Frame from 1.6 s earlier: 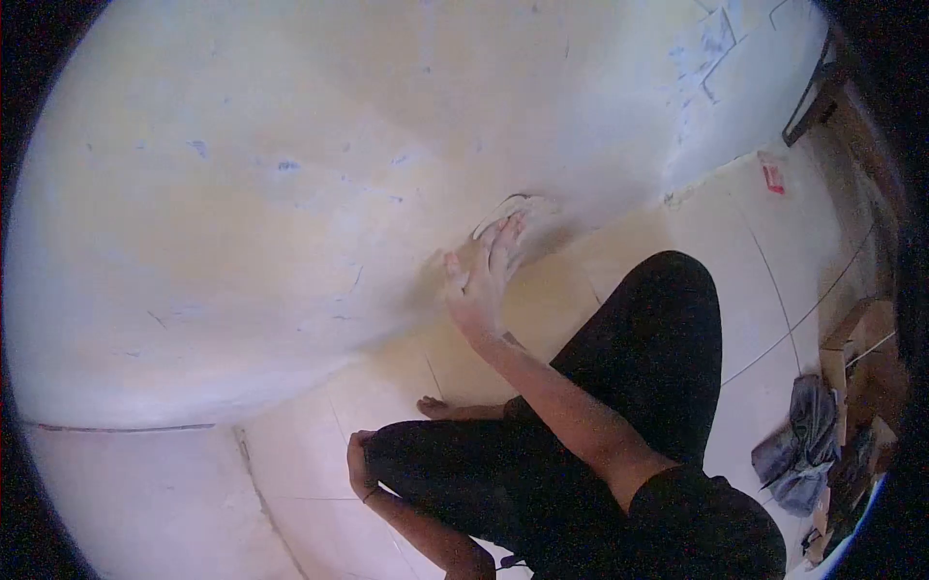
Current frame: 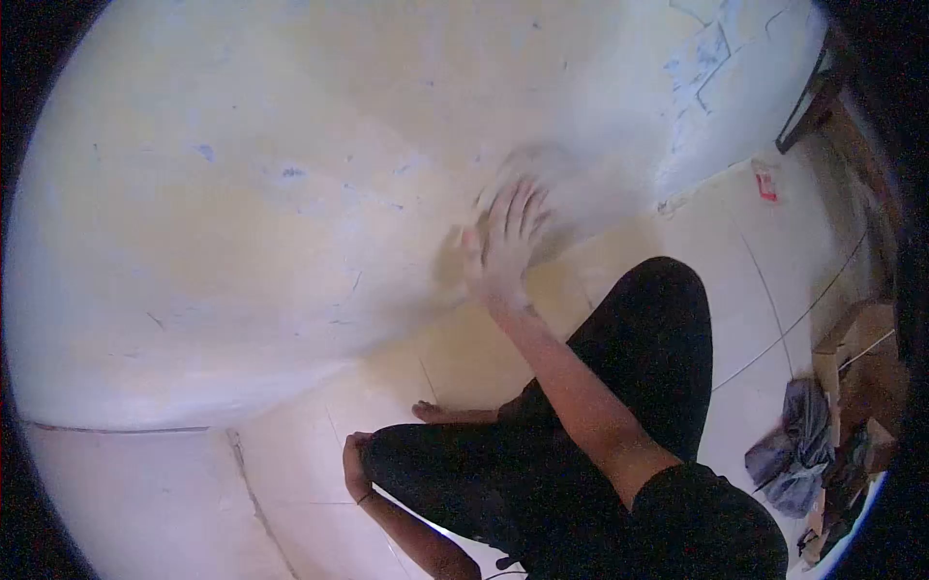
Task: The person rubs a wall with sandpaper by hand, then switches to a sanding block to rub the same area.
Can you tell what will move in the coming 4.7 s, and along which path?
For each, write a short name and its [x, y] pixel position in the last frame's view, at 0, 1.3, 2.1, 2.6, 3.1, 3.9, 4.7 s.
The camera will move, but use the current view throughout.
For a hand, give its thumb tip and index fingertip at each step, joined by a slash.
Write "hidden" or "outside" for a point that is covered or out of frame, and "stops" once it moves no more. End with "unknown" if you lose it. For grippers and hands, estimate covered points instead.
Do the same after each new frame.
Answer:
folded maroon sandpaper with pale backing: [523, 181] [463, 260] [484, 244] [476, 199] [469, 169] [475, 193] [483, 240]
right hand: [463, 229]/[512, 184] [431, 297]/[438, 254] [446, 280]/[464, 240] [424, 259]/[456, 203] [425, 236]/[451, 179] [429, 252]/[447, 201] [452, 276]/[461, 236]

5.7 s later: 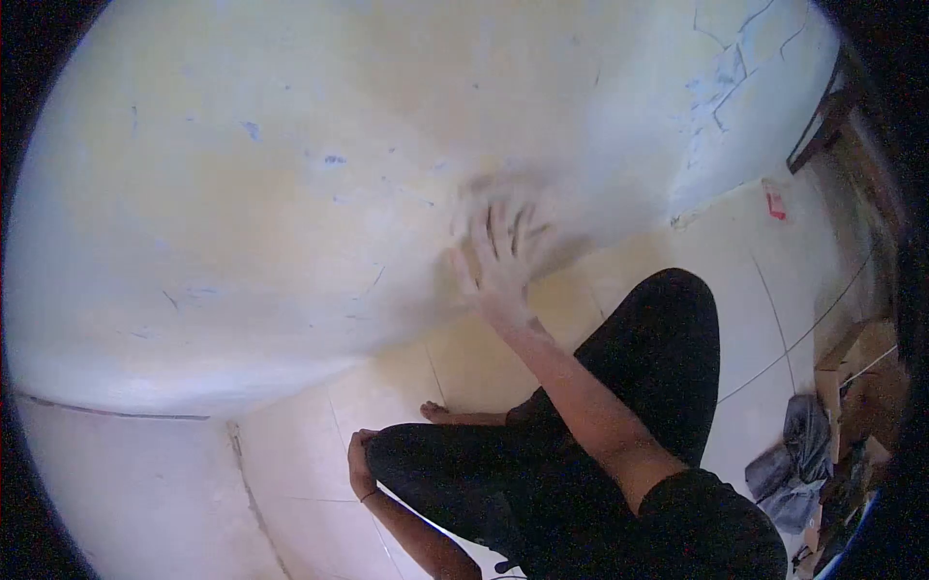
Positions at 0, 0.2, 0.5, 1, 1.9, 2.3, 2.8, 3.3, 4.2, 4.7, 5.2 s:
folded maroon sandpaper with pale backing: [501, 204] [511, 211] [521, 239] [556, 172] [522, 189] [507, 211] [500, 247] [494, 196] [502, 216] [508, 231] [498, 174]
right hand: [456, 256]/[481, 207] [460, 259]/[489, 215] [485, 270]/[512, 233] [497, 215]/[541, 172] [467, 245]/[503, 194] [461, 261]/[485, 215] [465, 287]/[482, 246] [442, 254]/[471, 201] [465, 265]/[482, 221] [468, 269]/[485, 230] [451, 231]/[474, 178]

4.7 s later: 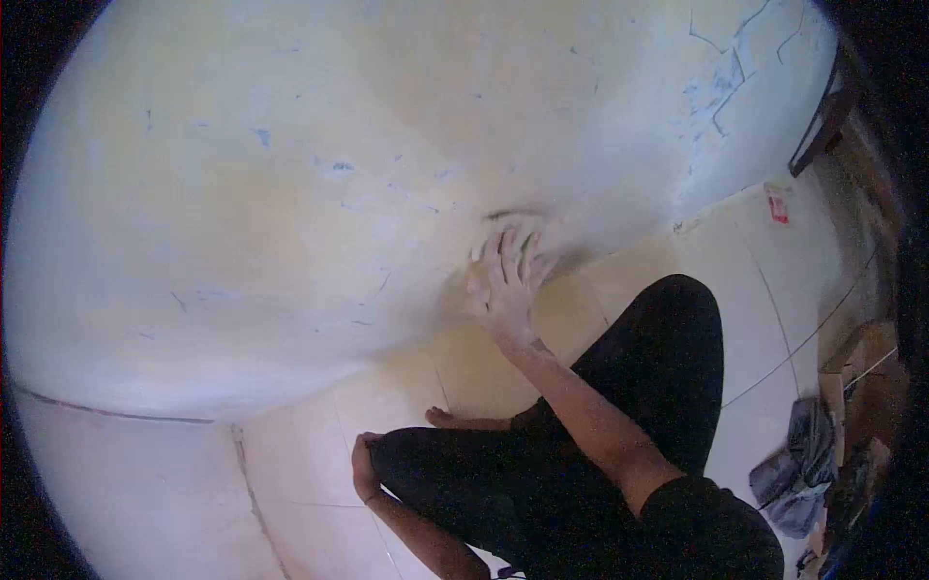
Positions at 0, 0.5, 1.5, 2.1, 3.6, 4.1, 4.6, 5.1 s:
folded maroon sandpaper with pale backing: [514, 236] [504, 180] [522, 223] hidden [532, 217] [524, 238] [503, 167] [481, 201]
right hand: [475, 274]/[491, 235] [459, 235]/[481, 184] [477, 263]/[503, 222] unknown

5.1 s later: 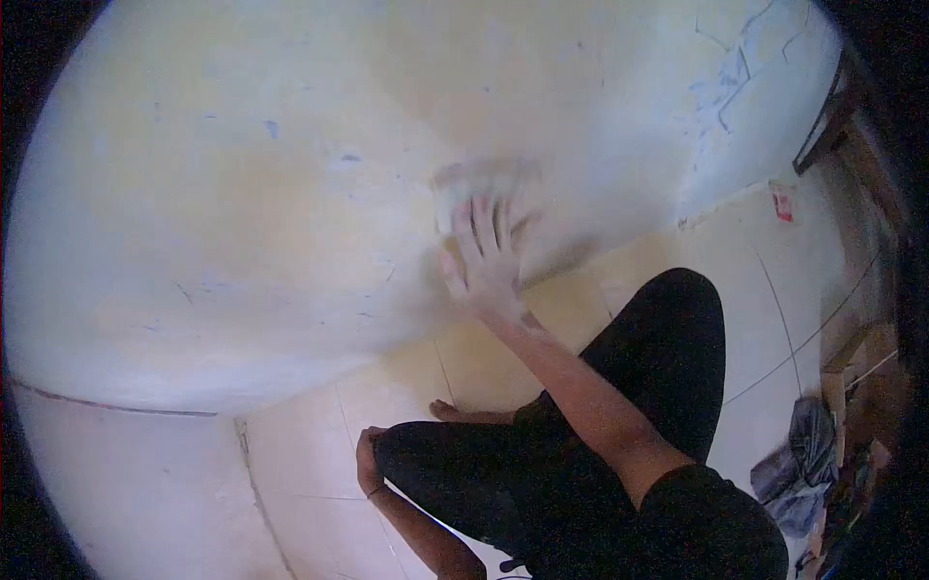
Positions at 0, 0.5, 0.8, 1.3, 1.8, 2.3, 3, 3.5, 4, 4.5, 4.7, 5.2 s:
folded maroon sandpaper with pale backing: [486, 196] [490, 263] [479, 216] [501, 263] [492, 222] [443, 210] [451, 245] [435, 224] [460, 256] [473, 276] [417, 242] [440, 243]
right hand: [450, 270]/[469, 219] [453, 291]/[466, 249] [447, 282]/[462, 236] [462, 289]/[479, 247] [444, 269]/[466, 221] [415, 280]/[425, 232] [426, 290]/[433, 245] [415, 289]/[425, 240] [444, 301]/[452, 258] [449, 316]/[454, 277] [404, 303]/[415, 252] [427, 293]/[439, 247]

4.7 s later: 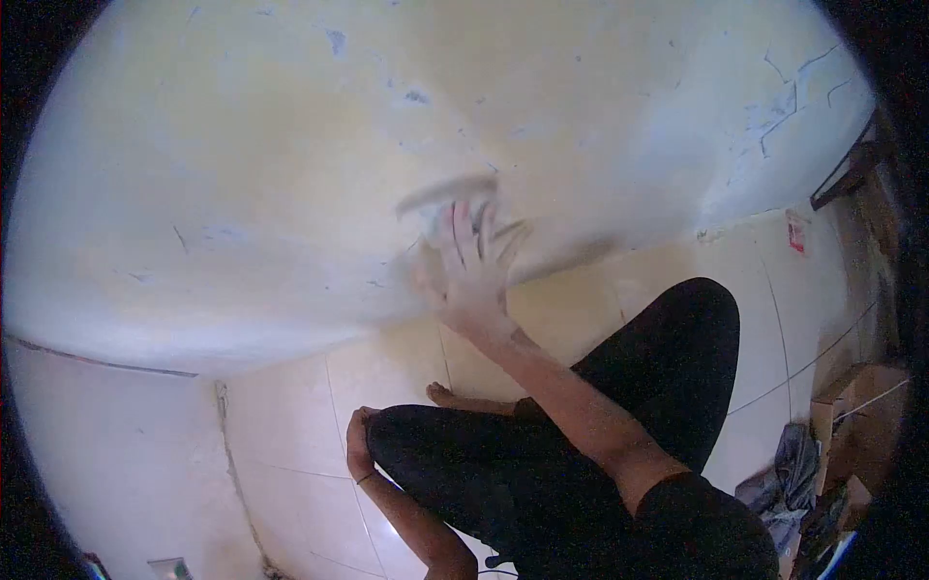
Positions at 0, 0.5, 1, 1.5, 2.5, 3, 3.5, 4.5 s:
folded maroon sandpaper with pale backing: [451, 212] [473, 217] [500, 255] [511, 255] [442, 333] [412, 343] [390, 371] [488, 221]
right hand: [427, 276]/[448, 222] [450, 269]/[471, 221] [494, 280]/[503, 250] [496, 283]/[503, 267] [449, 309]/[425, 306] [442, 304]/[391, 306] [403, 349]/[372, 335] [453, 261]/[455, 216]

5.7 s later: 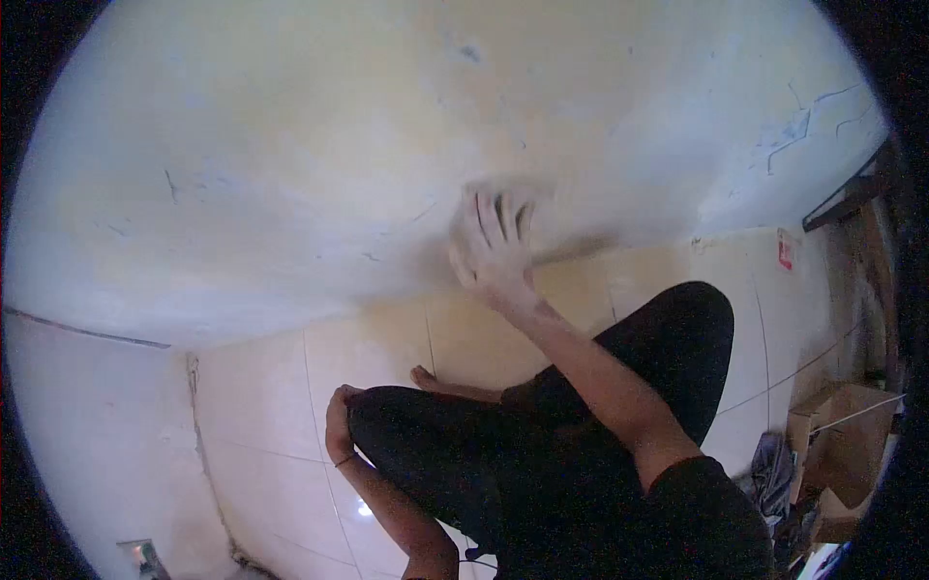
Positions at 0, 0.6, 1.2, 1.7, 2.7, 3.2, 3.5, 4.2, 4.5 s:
folded maroon sandpaper with pale backing: [502, 207] [513, 235] [517, 193] [514, 236] [519, 208] [511, 240] [486, 227] [472, 198] [497, 230]
right hand: [456, 251]/[474, 200] [474, 262]/[483, 222] [464, 240]/[480, 193] [477, 264]/[484, 222] [469, 250]/[487, 203] [472, 266]/[483, 224] [451, 266]/[456, 223] [434, 246]/[434, 200] [470, 264]/[465, 226]

